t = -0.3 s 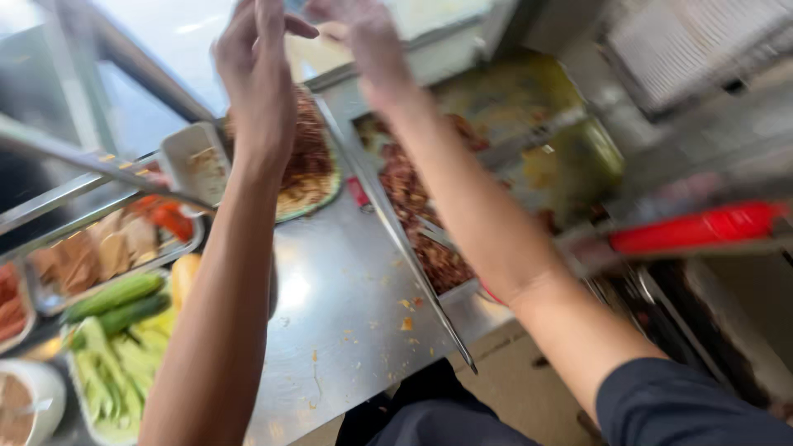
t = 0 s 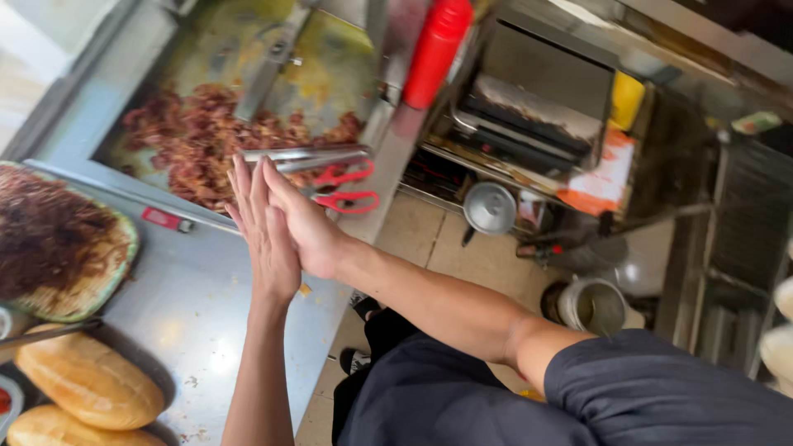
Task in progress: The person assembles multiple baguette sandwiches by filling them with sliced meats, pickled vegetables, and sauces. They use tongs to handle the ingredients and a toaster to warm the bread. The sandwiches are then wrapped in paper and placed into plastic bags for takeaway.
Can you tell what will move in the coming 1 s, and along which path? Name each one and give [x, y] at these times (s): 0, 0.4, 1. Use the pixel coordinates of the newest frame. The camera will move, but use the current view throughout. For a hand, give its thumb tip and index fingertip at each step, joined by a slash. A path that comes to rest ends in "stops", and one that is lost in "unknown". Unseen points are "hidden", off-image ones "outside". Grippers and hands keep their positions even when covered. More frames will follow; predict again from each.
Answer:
left hand: [264, 196]/[248, 151] [451, 161]/[432, 121] [343, 238]/[375, 228]
right hand: [258, 167]/[224, 154] [459, 155]/[454, 127] [464, 182]/[452, 183]

